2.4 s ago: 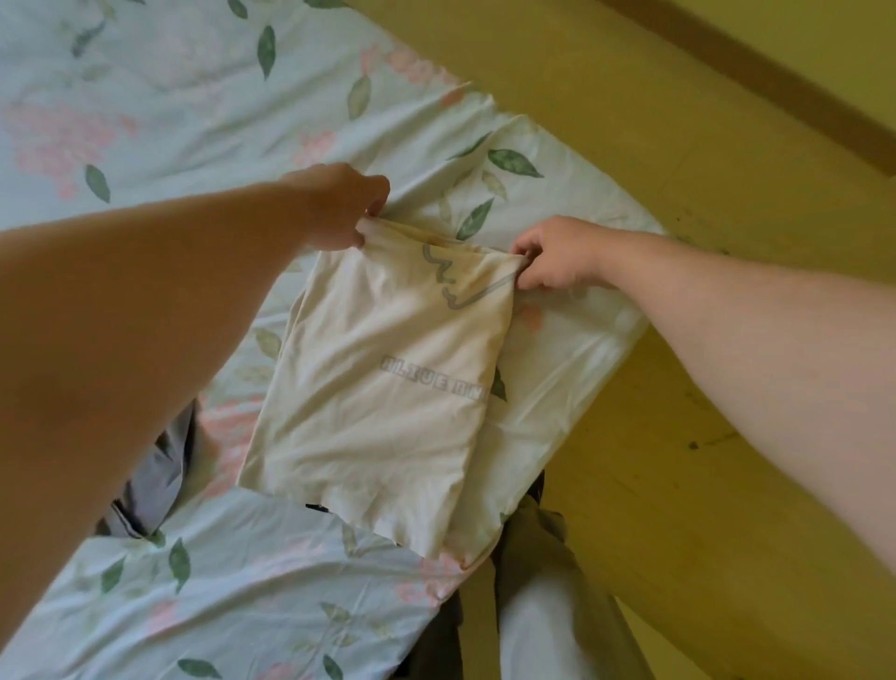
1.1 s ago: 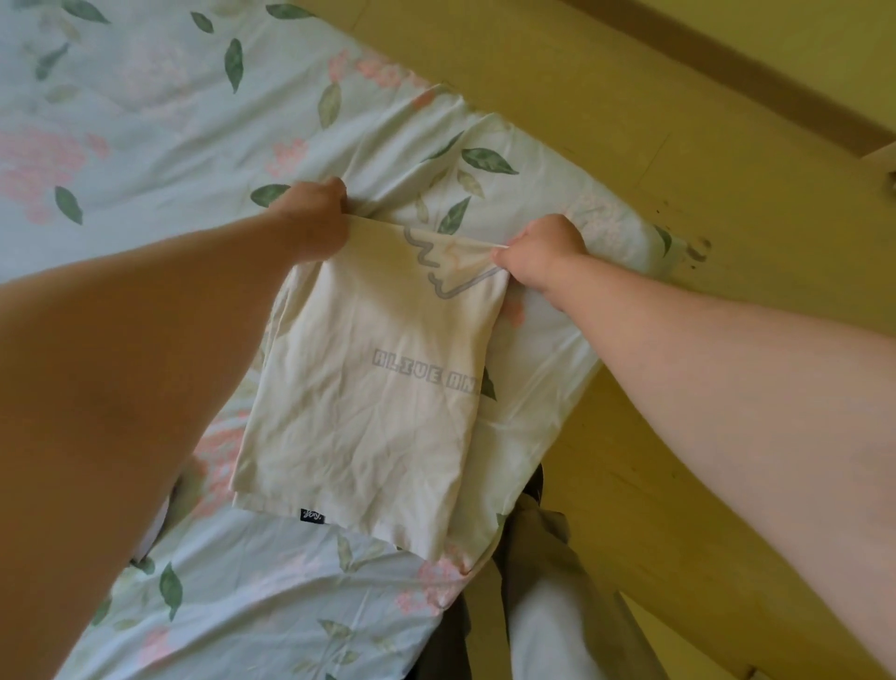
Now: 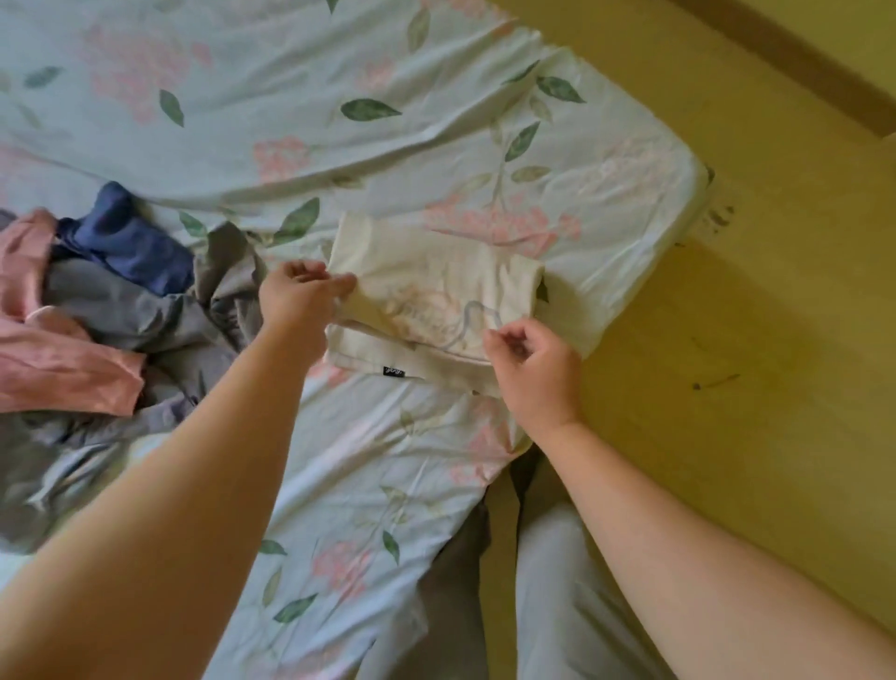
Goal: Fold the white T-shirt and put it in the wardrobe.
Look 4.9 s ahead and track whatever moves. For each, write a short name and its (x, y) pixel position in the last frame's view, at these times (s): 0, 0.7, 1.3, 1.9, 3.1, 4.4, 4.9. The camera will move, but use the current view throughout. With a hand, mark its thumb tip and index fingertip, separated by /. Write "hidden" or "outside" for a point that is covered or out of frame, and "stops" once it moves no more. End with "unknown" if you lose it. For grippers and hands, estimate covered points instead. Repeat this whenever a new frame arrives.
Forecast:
white printed T-shirt: (431, 297) (429, 316) (422, 319) (425, 319) (508, 478) hidden hidden
left hand: (354, 280)/(321, 272) (349, 321)/(335, 300) (347, 224)/(342, 253) (349, 228)/(347, 247) (382, 375)/(344, 388) unknown
right hand: (489, 331)/(493, 344) (494, 392)/(482, 388) (519, 275)/(525, 305) (537, 267)/(529, 303) (771, 487)/(739, 495) unknown

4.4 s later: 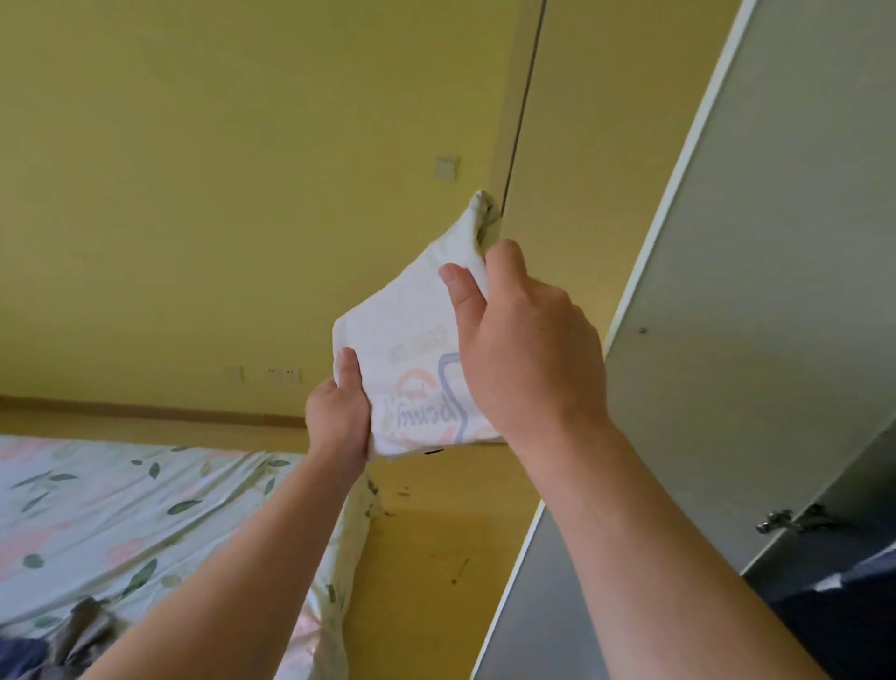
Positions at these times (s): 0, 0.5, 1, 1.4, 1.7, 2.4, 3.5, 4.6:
white printed T-shirt: (417, 358) (849, 281) hidden hidden hidden hidden hidden hidden
left hand: (344, 349)/(366, 395) (612, 194)/(609, 272) outside unknown
right hand: (456, 262)/(489, 286) outside unknown

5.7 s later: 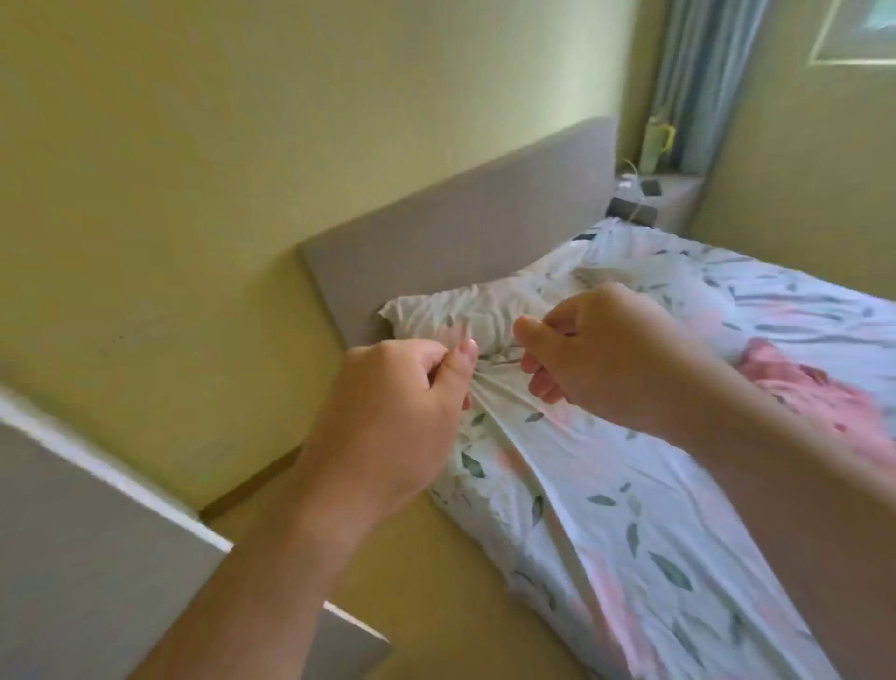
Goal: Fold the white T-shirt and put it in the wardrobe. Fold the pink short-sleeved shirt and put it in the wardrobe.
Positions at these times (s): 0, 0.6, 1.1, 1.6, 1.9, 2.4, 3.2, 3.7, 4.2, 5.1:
pink button-up shirt: (819, 400) (819, 400) (819, 400) (841, 436) (865, 423) outside (829, 396) (787, 420) (823, 386) (823, 385)
left hand: (463, 333)/(446, 407) (801, 476)/(767, 519) (827, 508)/(818, 521) (788, 529)/(786, 541) (797, 522)/(797, 532) outside outside outside outside (884, 122)/outside
right hand: (517, 320)/(533, 371) (856, 536)/(857, 593) (886, 551)/(877, 558) (880, 536)/(880, 550) (866, 497)/(862, 487) outside outside outside/(886, 295) outside outside

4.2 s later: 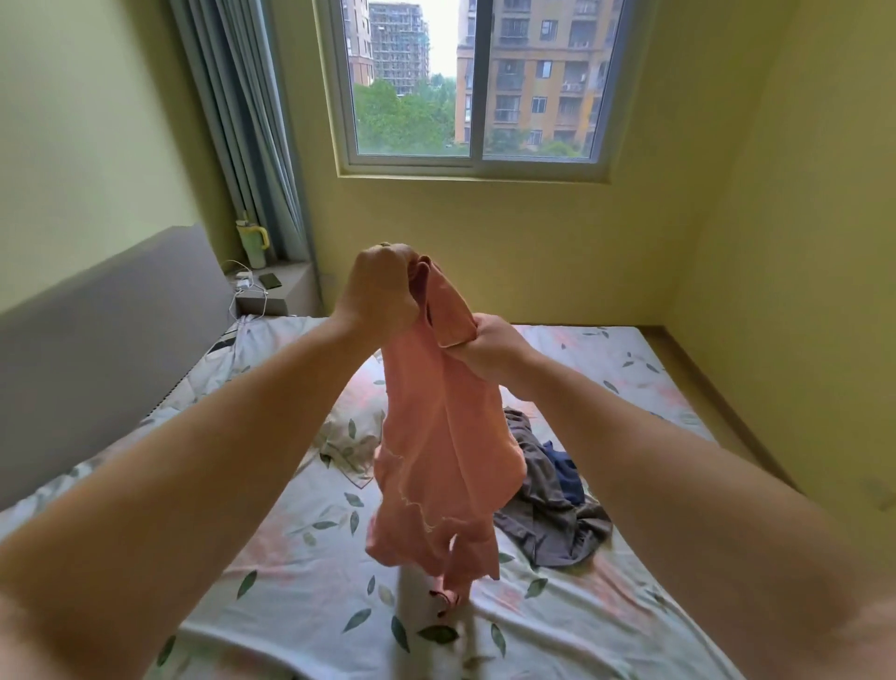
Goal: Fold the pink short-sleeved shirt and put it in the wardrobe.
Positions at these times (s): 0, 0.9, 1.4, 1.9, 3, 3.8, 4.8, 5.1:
pink button-up shirt: (444, 435) (444, 433) (393, 437) (391, 488) (389, 332) (395, 538) (402, 575) (401, 582)
left hand: (417, 284)/(419, 270) (372, 260)/(386, 261) (314, 238)/(331, 246) (276, 436)/(283, 423) (277, 304)/(273, 302) outside outside outside
right hand: (440, 344)/(444, 347) (486, 361)/(482, 366) (502, 504)/(512, 480) (526, 446)/(521, 432) (481, 295)/(479, 276) (488, 654)/(486, 660) (416, 666)/(413, 653) outside

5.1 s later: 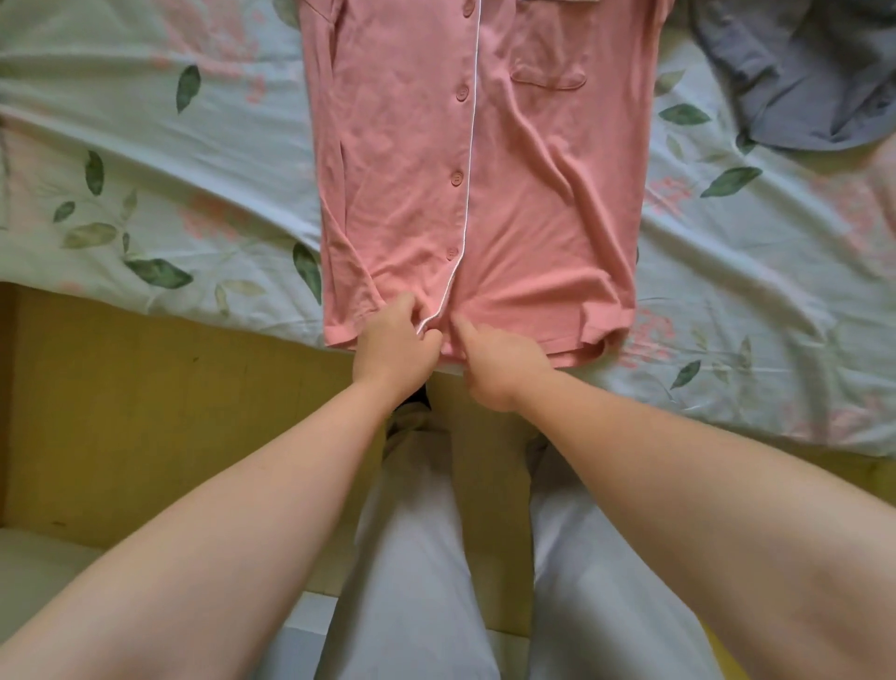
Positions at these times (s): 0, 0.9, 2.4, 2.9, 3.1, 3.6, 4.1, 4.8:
pink button-up shirt: (476, 126) (478, 129) (469, 129) (467, 127) (468, 123) (473, 116) (480, 104) (479, 94)
left hand: (427, 335)/(420, 329) (345, 334)/(325, 320) (245, 333)/(251, 328) (270, 360)/(273, 338) (257, 332)/(226, 332) (476, 329)/(489, 312) (529, 216)/(527, 201) (593, 71)/(587, 58)
right hand: (473, 372)/(460, 331) (602, 357)/(631, 335) (648, 372)/(650, 357) (667, 360)/(677, 371) (633, 335)/(655, 350) (638, 366)/(656, 355) (652, 204)/(664, 188) outside

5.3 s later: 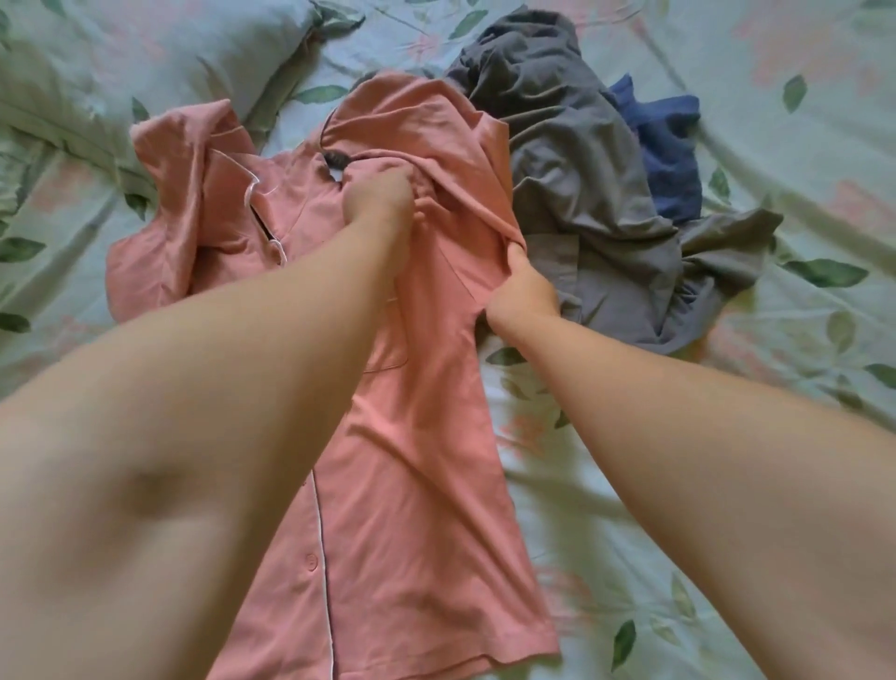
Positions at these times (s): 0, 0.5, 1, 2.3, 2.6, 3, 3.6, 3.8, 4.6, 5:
pink button-up shirt: (371, 393) (391, 391) (367, 389) (302, 407) (303, 406) (292, 406) (302, 396) (303, 398) (304, 399) (294, 412)
left hand: (409, 188)/(422, 185) (416, 109)/(417, 137) (388, 130)/(396, 144) (191, 427)/(177, 414) (166, 433)/(132, 457) (438, 323)/(433, 327) (462, 298)/(460, 302) (459, 321)/(467, 315) (170, 380)/(164, 385) (166, 366)/(130, 370)
right hand: (508, 290)/(514, 236) (501, 281)/(524, 234) (490, 278)/(526, 237) (406, 323)/(409, 312) (437, 280)/(476, 289) (418, 185)/(388, 161) (406, 154)/(412, 175) (402, 156)/(413, 169) (259, 311)/(255, 299) (169, 283)/(189, 273)

